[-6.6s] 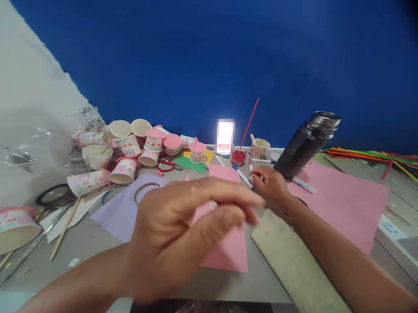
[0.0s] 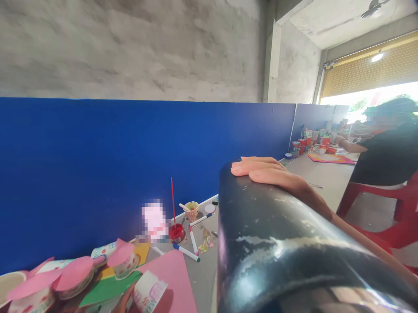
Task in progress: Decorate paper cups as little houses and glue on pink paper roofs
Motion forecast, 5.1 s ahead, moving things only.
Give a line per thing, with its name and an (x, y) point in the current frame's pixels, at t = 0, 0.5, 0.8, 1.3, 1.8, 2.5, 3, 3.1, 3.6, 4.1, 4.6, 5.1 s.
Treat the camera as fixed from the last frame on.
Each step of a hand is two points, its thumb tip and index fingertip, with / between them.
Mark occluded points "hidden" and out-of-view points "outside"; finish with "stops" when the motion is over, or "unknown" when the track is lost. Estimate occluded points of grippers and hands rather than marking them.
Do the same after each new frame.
black steel thermos: (294, 248) (286, 247) (242, 209) (225, 194) (221, 200) stops
decorated white paper cup without roof: hidden hidden hidden (153, 294) (150, 293) (149, 293) (154, 290) (152, 290) (153, 311) outside stops
right hand: (255, 224)/(253, 176) (254, 248)/(246, 187) unknown

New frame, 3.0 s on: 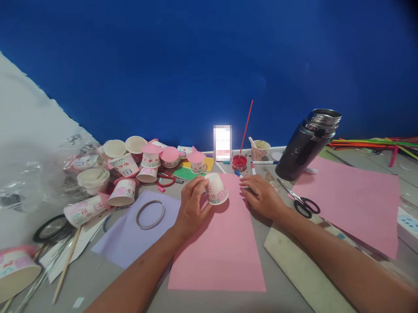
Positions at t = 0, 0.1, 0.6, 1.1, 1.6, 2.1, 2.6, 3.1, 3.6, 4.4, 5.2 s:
decorated white paper cup without roof: (216, 189) (215, 188) (215, 201) (215, 203) (215, 203) (215, 203) (216, 202) (208, 196) (145, 197) (150, 196) (150, 196)
pink paper sheet with round cutout: (219, 237) (219, 237) (219, 237) (219, 237) (219, 237) (219, 237) (219, 237) (219, 237) (219, 237) (224, 240) (228, 248)
left hand: (208, 198)/(208, 182) (207, 198)/(206, 180) (210, 213)/(211, 185) (188, 188)/(191, 178) (203, 193)/(206, 190) (203, 262)/(204, 223) (216, 203)/(214, 190) (209, 196)/(204, 187) (150, 194)/(143, 183) (240, 302)/(226, 233) (199, 258)/(198, 237)
right hand: (244, 190)/(239, 187) (245, 189)/(241, 187) (248, 186)/(244, 188) (249, 185)/(251, 185) (256, 186)/(258, 188) (258, 183)/(260, 186) (255, 183)/(258, 186) (255, 185)/(257, 187) (255, 184)/(255, 188) (245, 189)/(244, 192) (233, 225)/(233, 226)

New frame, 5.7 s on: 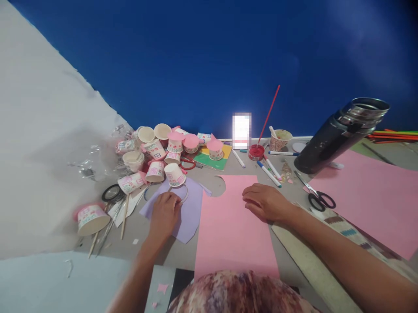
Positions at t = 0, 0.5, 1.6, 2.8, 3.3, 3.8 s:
thin tape ring: (178, 193) (239, 199) (240, 186) stops
white marker with teal end: (270, 175) (270, 175) (270, 175) (270, 175) (270, 175) (265, 167)
left hand: (178, 202)/(180, 205) (232, 210)/(236, 214) (241, 208)/(245, 199) (241, 208)/(245, 198) (240, 206)/(245, 197) (242, 205)/(246, 194)
right hand: (246, 203)/(245, 206) (254, 187)/(252, 191) (258, 187)/(252, 186) (256, 191)/(248, 188) (256, 192)/(248, 188) (265, 177)/(265, 180)

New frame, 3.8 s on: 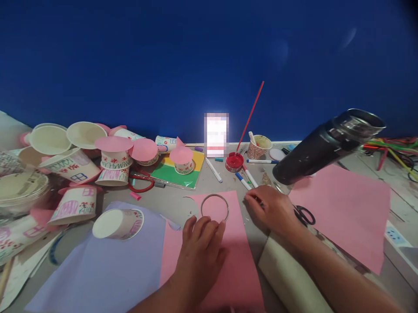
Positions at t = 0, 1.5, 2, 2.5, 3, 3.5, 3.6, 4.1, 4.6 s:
white marker with teal end: (246, 183) (251, 223) (278, 190) (287, 177) (269, 183) (265, 185) (264, 187) (257, 192) (249, 204)
blue marker cap: (239, 177) (227, 239) (226, 228) (254, 196) (249, 192) stops
left hand: (221, 241)/(226, 225) (234, 254)/(221, 271) (238, 249)/(222, 275) (255, 235)/(248, 220) (242, 264)/(225, 229) (241, 262)/(224, 226) (241, 262)/(223, 227) stops
right hand: (247, 197)/(246, 200) (238, 243)/(240, 247) (296, 191)/(285, 193) (292, 181)/(284, 182) (264, 187)/(262, 186) (257, 189)/(257, 189) (256, 190)/(255, 190) (249, 196)/(248, 195) (239, 212)/(233, 203)

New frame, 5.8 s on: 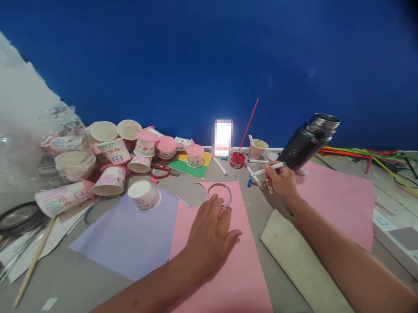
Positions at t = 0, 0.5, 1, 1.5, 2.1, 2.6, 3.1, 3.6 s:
thin tape ring: (219, 195) (219, 188) (219, 188) (221, 197) (214, 197) (213, 197) (223, 190) (238, 199)
white marker with teal end: (269, 169) (271, 165) (271, 164) (264, 170) (209, 171) (222, 154) (279, 171) (280, 170)
left hand: (235, 229)/(230, 215) (253, 184)/(246, 182) (249, 184)/(245, 180) (232, 225)/(226, 216) (239, 232)/(225, 215) (240, 232)/(225, 216) (239, 207)/(237, 203) (249, 183)/(249, 183)
right hand: (263, 164)/(264, 169) (268, 162)/(267, 166) (267, 162)/(265, 167) (261, 165)/(261, 172) (201, 165)/(215, 172) (215, 156)/(227, 163) (279, 163)/(278, 168) (279, 167)/(278, 170)

